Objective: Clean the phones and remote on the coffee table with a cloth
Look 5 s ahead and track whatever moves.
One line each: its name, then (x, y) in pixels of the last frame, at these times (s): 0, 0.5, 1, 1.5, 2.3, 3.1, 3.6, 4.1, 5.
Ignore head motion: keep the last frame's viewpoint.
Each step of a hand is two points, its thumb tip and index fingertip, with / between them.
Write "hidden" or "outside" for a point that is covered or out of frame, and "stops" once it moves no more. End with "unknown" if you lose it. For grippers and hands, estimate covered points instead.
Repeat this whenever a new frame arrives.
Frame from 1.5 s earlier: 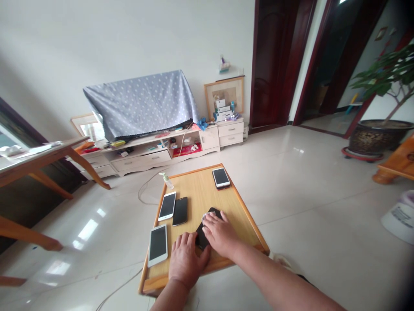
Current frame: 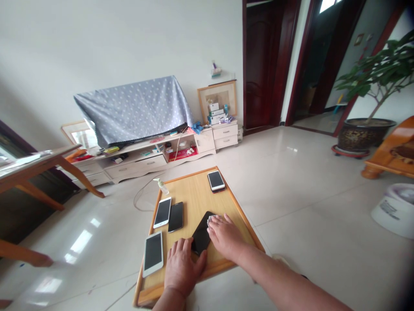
small white wipe: (211, 219) (209, 221) (208, 221) (202, 222) (202, 216) (210, 230) (212, 224) (208, 231) hidden
right hand: (209, 230)/(206, 224) (206, 232)/(203, 228) (204, 234)/(201, 227) (200, 233)/(197, 228) (202, 228)/(196, 223) (209, 233)/(211, 230) (212, 225)/(211, 224) (212, 223)/(209, 218) (198, 247)/(197, 234)

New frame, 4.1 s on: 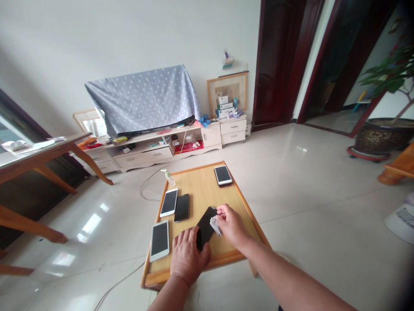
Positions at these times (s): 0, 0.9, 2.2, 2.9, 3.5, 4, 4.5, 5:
black smartphone with back sticker: (206, 227) (207, 226) (205, 228) (207, 226) (203, 224) (197, 226) stops
small white wipe: (215, 224) hidden hidden hidden (210, 211) (206, 209) hidden hidden
left hand: (203, 244)/(200, 229) (202, 243)/(197, 230) (202, 243)/(198, 231) (201, 241)/(198, 230) (196, 240)/(194, 226) (190, 243)/(189, 224) (186, 245)/(183, 222) (188, 241)/(183, 218)
right hand: (219, 217)/(217, 211) (206, 238)/(204, 226) (207, 225)/(204, 216) (202, 230)/(200, 220) (204, 224)/(203, 217) (203, 221)/(200, 215) (201, 221)/(199, 215) (194, 223)/(192, 219)

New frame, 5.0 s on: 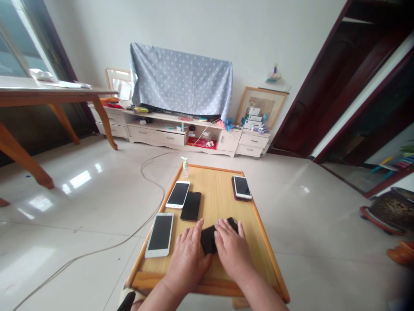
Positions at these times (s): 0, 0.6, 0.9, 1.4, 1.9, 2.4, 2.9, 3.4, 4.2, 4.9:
small white wipe: hidden hidden (214, 228) (216, 232) (219, 233) (227, 231) (233, 229) (227, 230) (210, 234) hidden
right hand: (217, 234)/(211, 226) (222, 229)/(219, 221) (211, 241)/(207, 230) (215, 245)/(209, 234) (218, 247)/(213, 235) (223, 247)/(220, 234) (227, 245)/(225, 232) (222, 246)/(217, 235) (208, 250)/(201, 239) (214, 234)/(209, 224)

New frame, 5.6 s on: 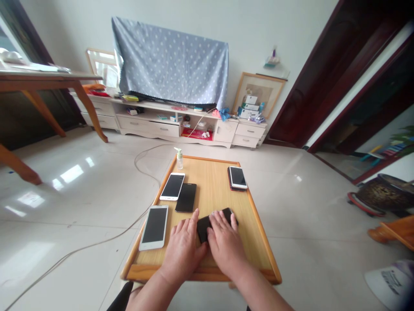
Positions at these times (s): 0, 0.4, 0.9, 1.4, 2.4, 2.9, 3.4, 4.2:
small white wipe: hidden hidden (217, 219) (222, 223) (209, 224) (218, 217) (225, 212) (238, 208)
left hand: (201, 239)/(199, 211) (201, 240)/(199, 211) (202, 239)/(199, 211) (202, 240)/(200, 211) (201, 240)/(199, 212) (201, 241)/(198, 212) (203, 243)/(203, 218) (209, 233)/(209, 229)
right hand: (212, 227)/(211, 215) (215, 226)/(215, 213) (215, 234)/(214, 219) (220, 240)/(218, 224) (209, 237)/(203, 226) (217, 223)/(212, 213) (224, 226)/(218, 215) (242, 206)/(239, 205)

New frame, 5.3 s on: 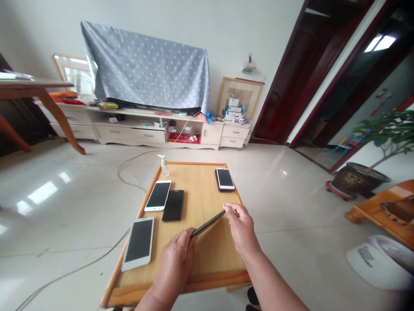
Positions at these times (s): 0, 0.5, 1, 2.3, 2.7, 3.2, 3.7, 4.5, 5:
small white wipe: (227, 209) (205, 226) (211, 227) (215, 218) (217, 218) (203, 231) (208, 226) (204, 228) (215, 216)
left hand: (195, 239)/(197, 233) (195, 239)/(198, 233) (198, 242)/(202, 235) (190, 229)/(191, 239) (191, 232)/(192, 243) (197, 234)/(198, 243) (196, 232)/(197, 242) (188, 229)/(188, 236) (187, 229)/(187, 234)
right hand: (230, 207)/(227, 206) (209, 229)/(204, 223) (215, 225)/(210, 224) (218, 220)/(218, 221) (220, 218)/(220, 220) (210, 227)/(209, 229) (214, 225)/(213, 228) (208, 229)/(211, 232) (220, 216)/(223, 217)

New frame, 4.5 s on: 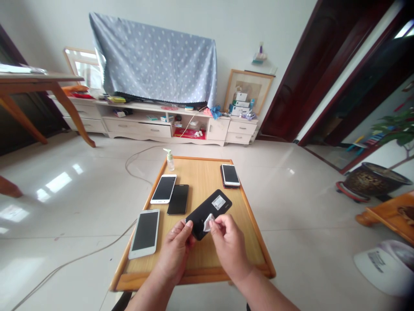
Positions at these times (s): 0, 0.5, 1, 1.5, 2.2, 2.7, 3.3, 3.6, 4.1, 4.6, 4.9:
black smartphone with back sticker: (209, 214) (208, 214) (207, 212) (204, 211) (207, 212) (210, 215) (214, 223) (215, 225) (214, 225) stops
small white wipe: (209, 223) (220, 211) (212, 219) (205, 224) (203, 235) (222, 220) (228, 215) (230, 215) (229, 214) (228, 214) (225, 215)
left hand: (192, 222)/(192, 230) (192, 223)/(191, 228) (190, 221)/(190, 224) (189, 221)/(187, 225) (189, 222)/(189, 227) (193, 224)/(193, 229) (200, 227)/(201, 236) (203, 228)/(203, 239) (201, 225)/(200, 237) (207, 243)/(195, 215) (206, 247)/(197, 219)
right hand: (213, 224)/(215, 227) (225, 212)/(228, 213) (219, 216)/(218, 222) (212, 219)/(211, 226) (209, 224)/(208, 231) (228, 211)/(228, 220) (235, 206)/(236, 215) (235, 204)/(238, 217) (235, 203)/(235, 216) (233, 204)/(233, 215) (230, 207)/(233, 219)

